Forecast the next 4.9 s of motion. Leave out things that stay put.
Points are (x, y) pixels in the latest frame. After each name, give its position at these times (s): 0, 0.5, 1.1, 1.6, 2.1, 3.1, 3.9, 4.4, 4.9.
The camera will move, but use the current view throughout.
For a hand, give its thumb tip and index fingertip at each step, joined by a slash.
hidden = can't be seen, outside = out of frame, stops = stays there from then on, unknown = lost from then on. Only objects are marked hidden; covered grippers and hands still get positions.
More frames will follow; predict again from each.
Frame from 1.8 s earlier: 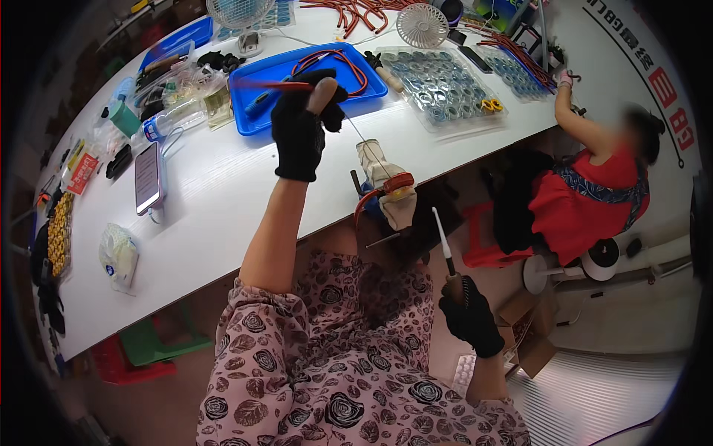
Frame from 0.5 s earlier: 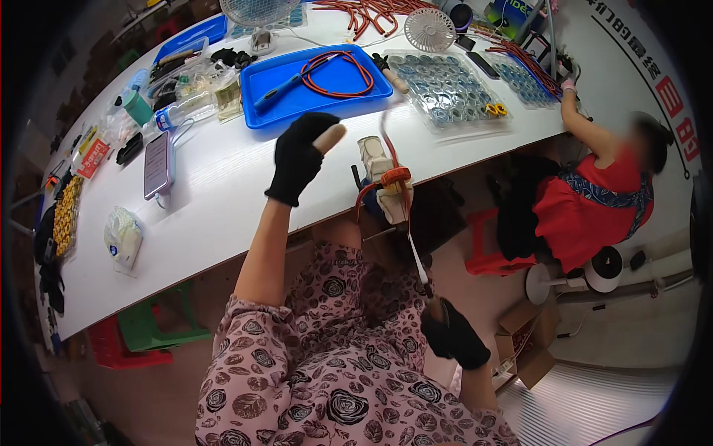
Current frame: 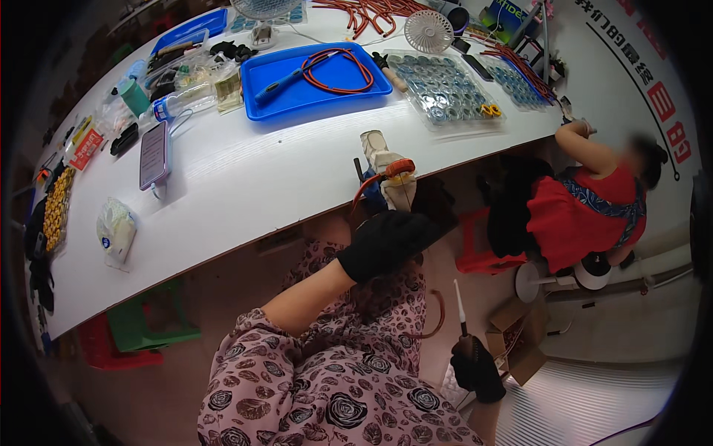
hook tool with white shaft and brown handle: (463, 328) (451, 295) (423, 223) (419, 215) (455, 344) (441, 286) (447, 284) (438, 273) (439, 254)
red sleeved cord with thin wire: (438, 307) (273, 121) (344, 88) (338, 89) (453, 299) (293, 162) (356, 272) (295, 92) (305, 78)
left hand: (412, 247)/(432, 227) (305, 105)/(307, 83) (379, 89)/(382, 94) (375, 94)/(379, 98) (362, 179)/(369, 157) (307, 89)/(313, 76) (395, 224)/(413, 191) (333, 77)/(341, 75) (338, 69)/(348, 68)
right hand: (459, 350)/(458, 346) (438, 324)/(444, 315) (421, 259)/(424, 247) (422, 248)/(421, 232) (452, 363)/(441, 362) (432, 315)/(442, 302) (434, 314)/(444, 299) (429, 303)/(437, 292) (431, 284)/(438, 273)

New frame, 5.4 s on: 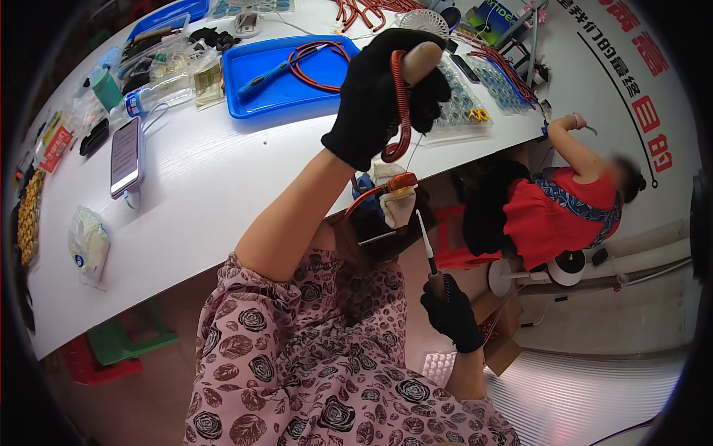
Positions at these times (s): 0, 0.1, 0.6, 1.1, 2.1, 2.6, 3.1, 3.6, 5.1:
hook tool with white shaft and brown handle: (432, 264) (434, 266) (431, 262) (421, 233) (470, 309) (439, 285) (424, 236) (490, 324) (451, 335)
red sleeved cord with thin wire: (403, 111) (346, 107) (317, 123) (337, 124) (403, 290) (281, 94) (363, 85) (465, 281) (434, 245)
left hand: (415, 57)/(430, 51) (390, 56)/(400, 49) (353, 88)/(358, 89) (377, 100)/(378, 105) (397, 252)/(414, 232) (328, 75)/(333, 73) (380, 99)/(379, 106) (406, 262)/(435, 245) (365, 176)/(373, 147)
right hand: (424, 296)/(429, 287) (424, 298)/(429, 288) (422, 293)/(428, 285) (421, 267)/(425, 247) (453, 338)/(458, 326) (430, 315)/(436, 304) (424, 280)/(422, 262) (480, 340)/(470, 347) (440, 358)/(435, 351)

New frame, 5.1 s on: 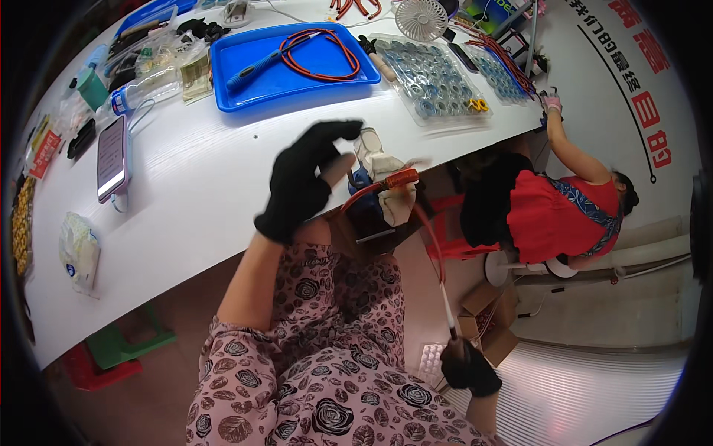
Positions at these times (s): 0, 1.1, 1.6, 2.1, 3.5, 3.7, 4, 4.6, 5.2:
hook tool with white shaft and brown handle: (452, 332) (439, 258) (437, 246) (433, 249) (432, 237) (430, 234) (426, 218) (455, 352) (499, 299)
red sleeved cord with thin wire: (435, 240) (326, 84) (301, 77) (263, 100) (305, 136) (299, 119) (313, 100) (442, 244) (387, 283)
left hand: (363, 171)/(371, 140) (365, 93)/(368, 103) (353, 82)/(360, 91) (341, 83)/(350, 88) (350, 81)/(357, 84) (365, 79)/(372, 83) (389, 90)/(387, 100) (388, 237)/(413, 217) (393, 252)/(409, 225)
right hand: (441, 356)/(436, 348) (431, 293)/(434, 279) (430, 281)/(431, 266) (428, 284)/(429, 269) (426, 271)/(427, 257) (427, 270)/(427, 259) (424, 247)/(428, 228) (449, 382)/(449, 368) (475, 326)/(481, 320)

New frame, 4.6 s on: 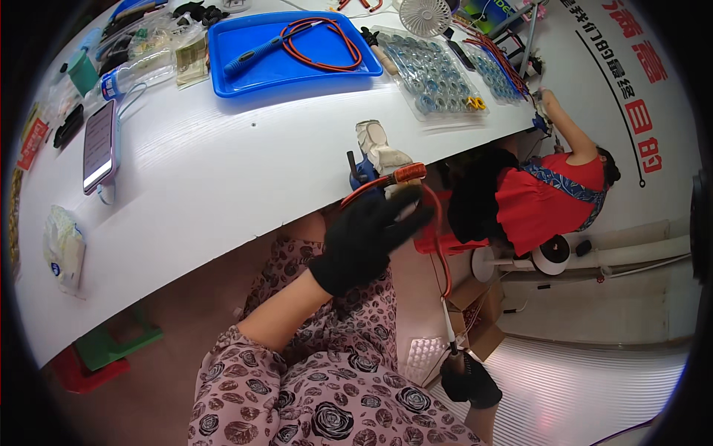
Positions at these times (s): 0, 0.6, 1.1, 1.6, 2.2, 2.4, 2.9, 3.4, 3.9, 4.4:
hook tool with white shaft and brown handle: (453, 347) (497, 294) (458, 285) (437, 225) (453, 346) (457, 347) (482, 301) (473, 292) (464, 284) (465, 284)
red sleeved cord with thin wire: (440, 240) (394, 279) (268, 120) (365, 63) (436, 298) (458, 300) (457, 236) (214, 161) (304, 336) (247, 174)
left hand: (392, 231)/(418, 212) (399, 247)/(418, 220) (331, 85)/(338, 81) (404, 88)/(401, 96) (395, 234)/(418, 215) (419, 255)/(447, 242) (419, 254)/(449, 237) (291, 153)/(304, 131) (404, 295)/(427, 269) (314, 101)/(327, 92)
right hand: (448, 377)/(447, 363) (473, 321)/(479, 315) (442, 315)/(447, 304) (428, 265)/(430, 252) (446, 367)/(444, 366) (456, 367)/(451, 365) (465, 325)/(468, 323) (456, 319)/(460, 315) (448, 312)/(453, 303) (447, 312)/(453, 305)

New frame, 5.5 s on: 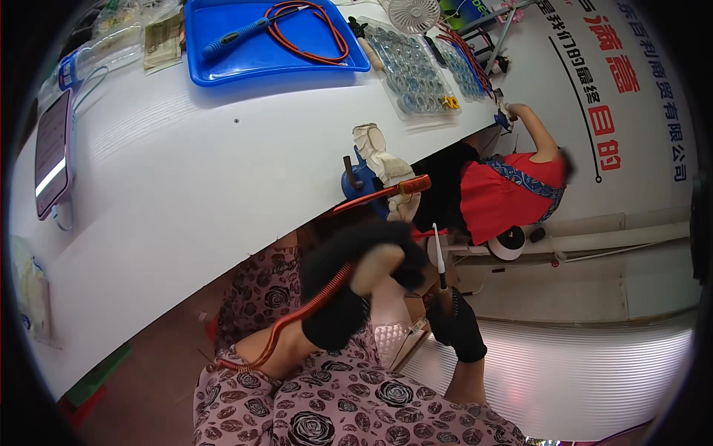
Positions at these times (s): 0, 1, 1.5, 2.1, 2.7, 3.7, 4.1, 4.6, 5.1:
hook tool with white shaft and brown handle: (442, 280) (437, 243) (416, 223) (439, 333) (463, 285) (443, 273) (427, 225) (419, 311) (502, 296)
red sleeved cord with thin wire: (295, 316) (346, 64) (352, 66) (424, 297) hidden (278, 161) (384, 61) (408, 228) (434, 283)
left hand: (384, 248)/(401, 219) (399, 82)/(400, 90) (399, 89)/(401, 91) (406, 252)/(431, 234) (403, 270)/(429, 248) (377, 81)/(383, 84) (412, 99)/(404, 111) (372, 130)/(365, 104) (404, 278)/(436, 262)
right hand: (428, 307)/(432, 301) (439, 271)/(441, 252) (422, 265)/(426, 247) (434, 356)/(433, 345) (449, 309)/(451, 307) (432, 302)/(434, 294) (424, 256)/(424, 244) (417, 339)/(421, 322) (477, 318)/(476, 316)

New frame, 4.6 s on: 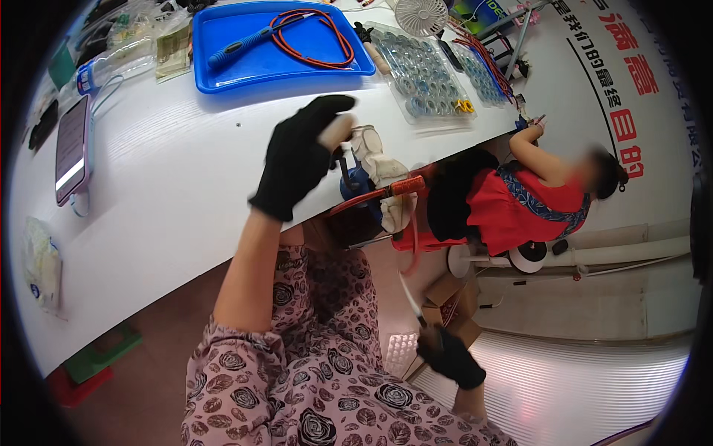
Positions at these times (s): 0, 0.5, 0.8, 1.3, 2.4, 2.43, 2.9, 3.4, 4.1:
hook tool with white shaft and brown handle: (422, 320) (510, 309) (494, 289) (454, 275) (445, 360) (446, 359) (478, 311) (465, 296) (446, 283)
red sleeved cord with thin wire: (414, 234) (430, 291) (258, 261) (397, 111) (439, 272) (439, 281) (433, 234) (278, 224) (258, 148)
left hand: (362, 131)/(359, 106) (399, 284)/(432, 268) (311, 181)/(314, 156) (390, 80)/(389, 81) (382, 243)/(404, 218) (389, 250)/(415, 228) (421, 273)/(451, 249) (321, 174)/(329, 154) (346, 102)/(355, 97)
right hand: (418, 349)/(423, 332) (481, 332)/(480, 329) (464, 315)/(469, 314) (436, 304)/(441, 300) (442, 374)/(435, 383) (444, 372)/(436, 381) (461, 337)/(469, 332) (446, 323)/(452, 316) (432, 314)/(437, 300)

